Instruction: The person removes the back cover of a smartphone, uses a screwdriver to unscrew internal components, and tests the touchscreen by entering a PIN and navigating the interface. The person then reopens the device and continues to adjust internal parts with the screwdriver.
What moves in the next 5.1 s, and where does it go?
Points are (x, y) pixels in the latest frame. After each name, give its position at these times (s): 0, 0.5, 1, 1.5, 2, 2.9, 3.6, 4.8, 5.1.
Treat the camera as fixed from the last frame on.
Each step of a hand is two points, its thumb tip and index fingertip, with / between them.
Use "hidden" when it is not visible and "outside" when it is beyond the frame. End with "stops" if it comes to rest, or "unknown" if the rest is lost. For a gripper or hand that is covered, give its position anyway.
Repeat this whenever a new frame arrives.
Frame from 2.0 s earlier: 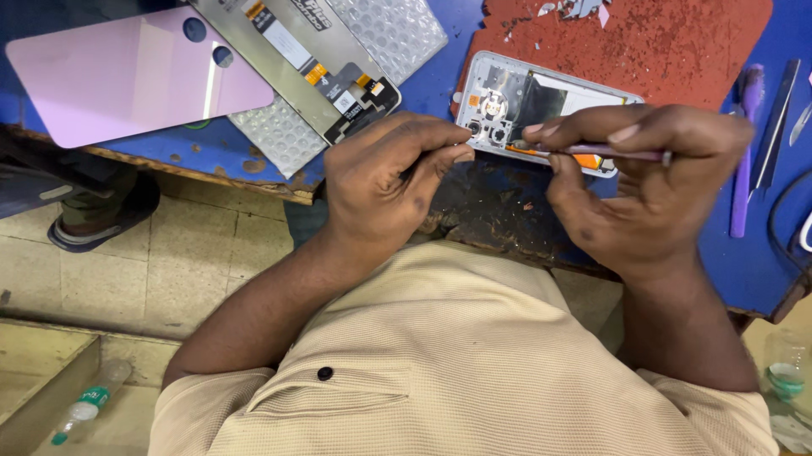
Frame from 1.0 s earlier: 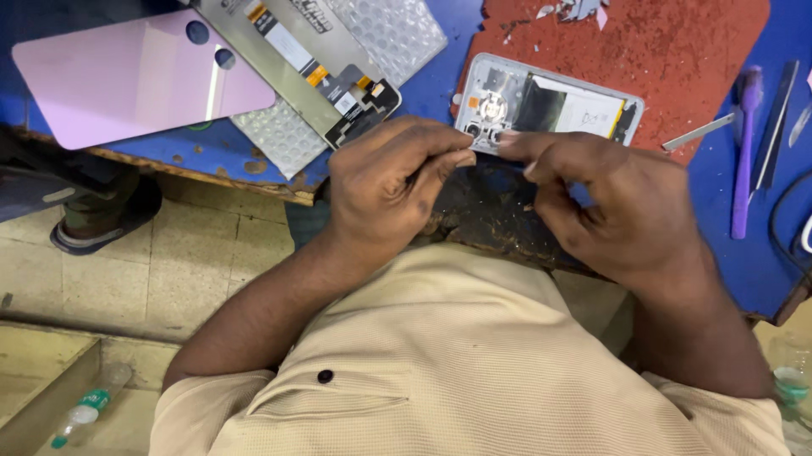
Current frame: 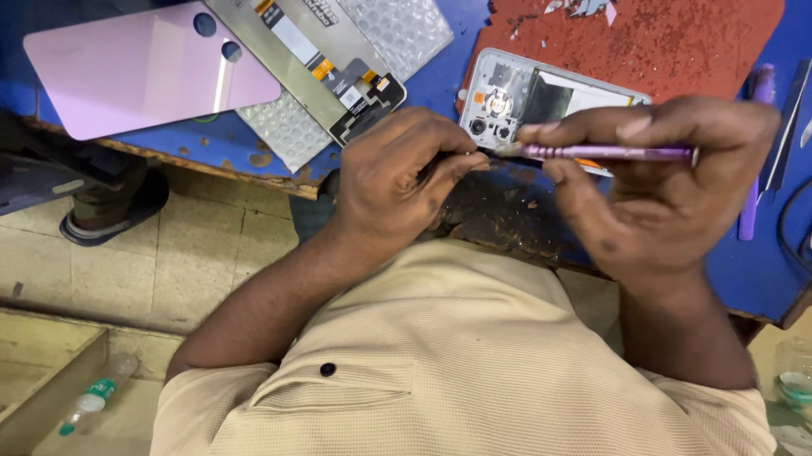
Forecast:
purple precision screwdriver: (594, 152) (565, 160) (611, 141) (584, 131) (573, 127) (566, 124) (563, 161) (546, 61) (554, 56)
left hand: (482, 155)/(462, 150) (479, 158)/(463, 149) (484, 154)/(465, 145) (483, 152)/(466, 147) (481, 149)/(465, 142) (474, 149)/(470, 137) (472, 157)/(460, 146) (448, 126)/(454, 110) (439, 122)/(454, 108)
right hand: (553, 155)/(633, 123) (537, 163)/(609, 143) (570, 140)/(647, 124) (563, 123)/(624, 109) (537, 129)/(593, 104) (538, 129)/(586, 99) (532, 162)/(592, 143) (520, 73)/(565, 36) (524, 61)/(571, 27)

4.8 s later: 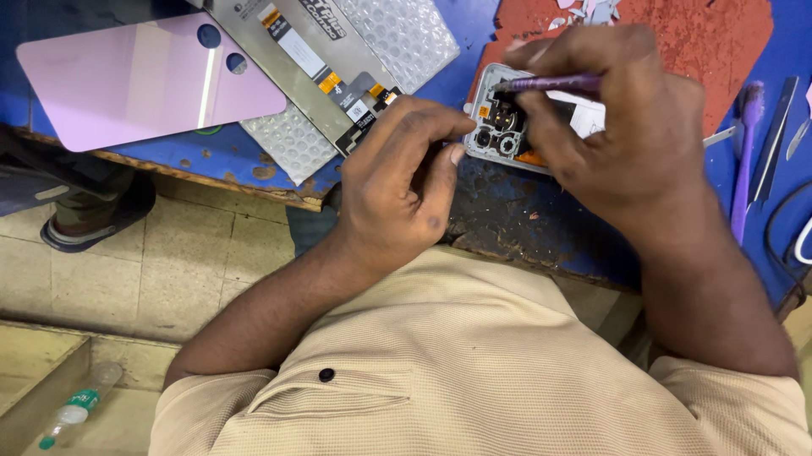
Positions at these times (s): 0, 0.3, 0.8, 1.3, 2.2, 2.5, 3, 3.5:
purple precision screwdriver: (549, 84) (557, 79) (580, 67) (601, 72) (582, 128) (578, 144) (546, 158) (546, 164)
left hand: (453, 142)/(461, 128) (445, 138)/(460, 126) (495, 155)/(489, 83) (479, 147)/(480, 106) (478, 147)/(470, 138) (488, 174)/(491, 117) (477, 161)/(491, 87) (476, 158)/(496, 84)
right hand: (523, 93)/(568, 62) (527, 82)/(575, 54) (559, 76)/(611, 47) (579, 87)/(650, 52) (556, 137)/(637, 104) (546, 146)/(597, 129) (528, 158)/(562, 162) (521, 178)/(537, 170)

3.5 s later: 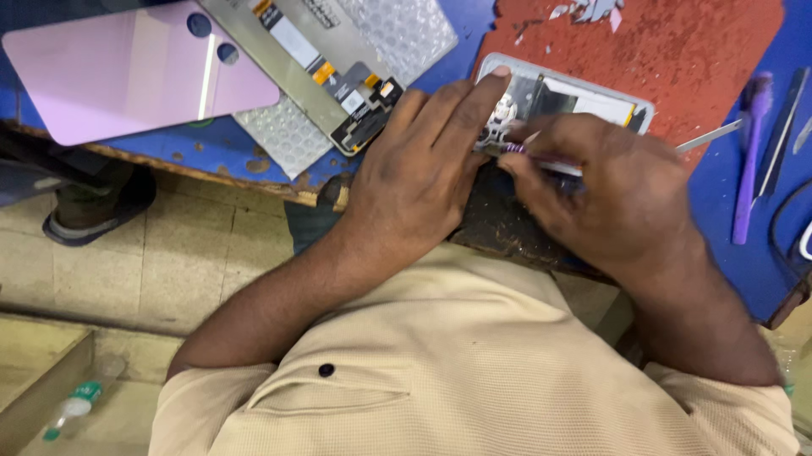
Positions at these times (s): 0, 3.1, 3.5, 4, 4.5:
purple precision screwdriver: (543, 160) hidden (655, 135) (671, 174) (675, 184)
left hand: (472, 153)/(491, 78) (466, 132)/(467, 91) (555, 181)/(560, 144) (560, 182)/(561, 173) (564, 183)/(568, 173)
right hand: (517, 174)/(533, 165) outside (649, 145)/(732, 95) (652, 173)/(731, 170) (649, 188)/(738, 180)

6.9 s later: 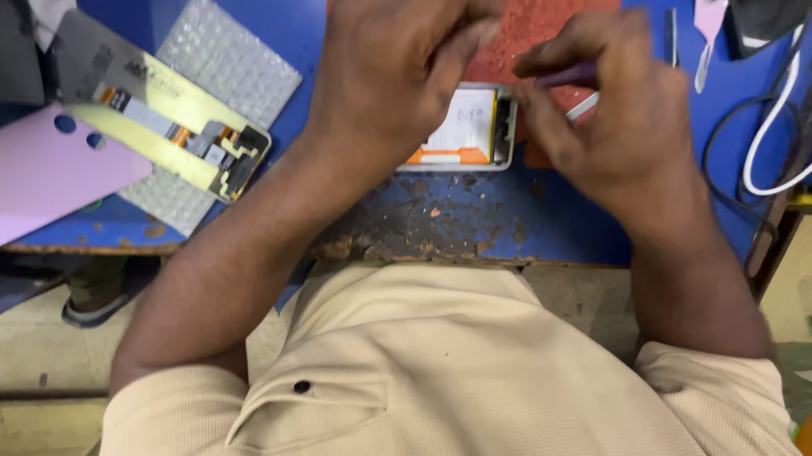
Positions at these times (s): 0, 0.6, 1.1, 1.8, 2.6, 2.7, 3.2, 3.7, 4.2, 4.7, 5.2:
purple precision screwdriver: (568, 77) (556, 85) (608, 70) (590, 90) (610, 88) (626, 87) (581, 99) (573, 102) (573, 86) (560, 99) (600, 87)
right hand: (524, 87)/(571, 56) (516, 92)/(553, 63) (565, 83)/(629, 49) (558, 93)/(648, 68) (582, 90)/(662, 65) (589, 88)/(668, 63) (548, 94)/(617, 84) (544, 98)/(596, 89) (543, 90)/(591, 61) (535, 92)/(577, 75) (557, 102)/(610, 71)

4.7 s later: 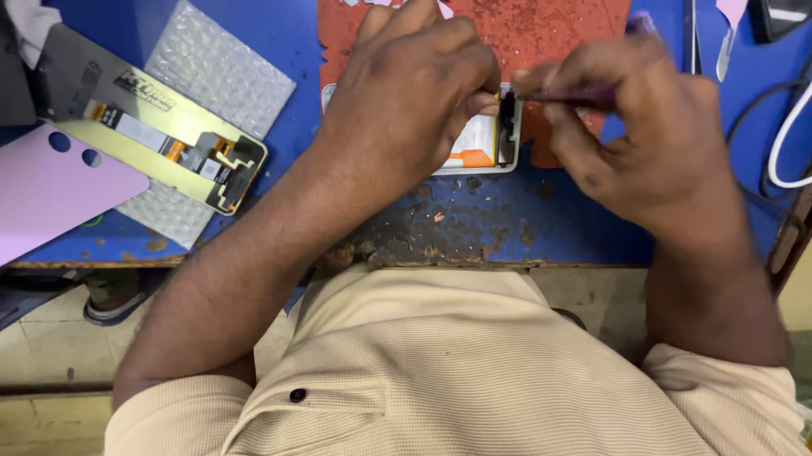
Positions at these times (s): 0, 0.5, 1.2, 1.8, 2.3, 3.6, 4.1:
purple precision screwdriver: (571, 95) (616, 81) (601, 124) (586, 149) hidden (624, 100) (650, 81)
left hand: (488, 109)/(478, 92) (502, 127)/(483, 95) (500, 120)/(470, 100) (480, 162)/(493, 85) (481, 163)/(494, 82) (526, 153)/(510, 117) (514, 110)/(503, 99)
right hand: (543, 86)/(590, 68) (568, 97)/(627, 64) (563, 122)/(648, 103) (552, 139)/(599, 139) (539, 146)/(592, 121) (614, 102)/(676, 82) (646, 72)/(707, 63)

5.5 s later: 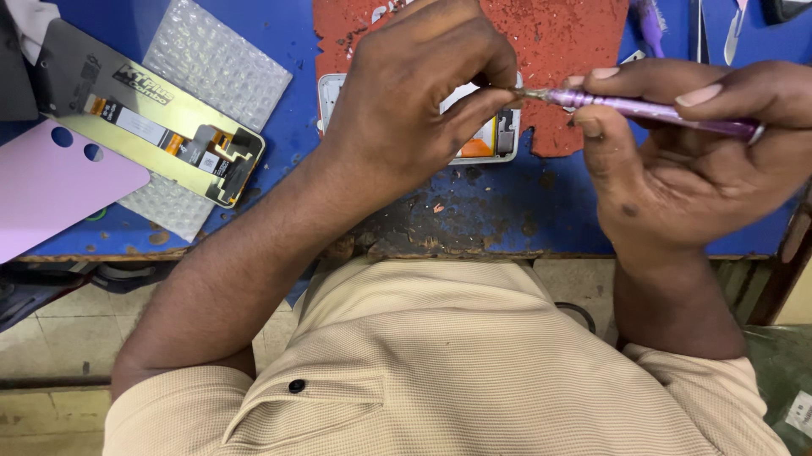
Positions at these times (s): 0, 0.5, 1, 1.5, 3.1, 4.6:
purple precision screwdriver: (638, 110) (626, 111) (638, 107) (565, 168) hidden hidden
left hand: (517, 103)/(493, 79) (511, 98)/(493, 79) (505, 132)/(513, 61) (470, 151)/(483, 76) (464, 155)/(473, 92) (155, 183)/(165, 167)
right hand: (591, 107)/(659, 91) (583, 106)/(684, 96) (600, 106)/(700, 81) (540, 165)/(591, 169) (517, 191)/(533, 178) outside

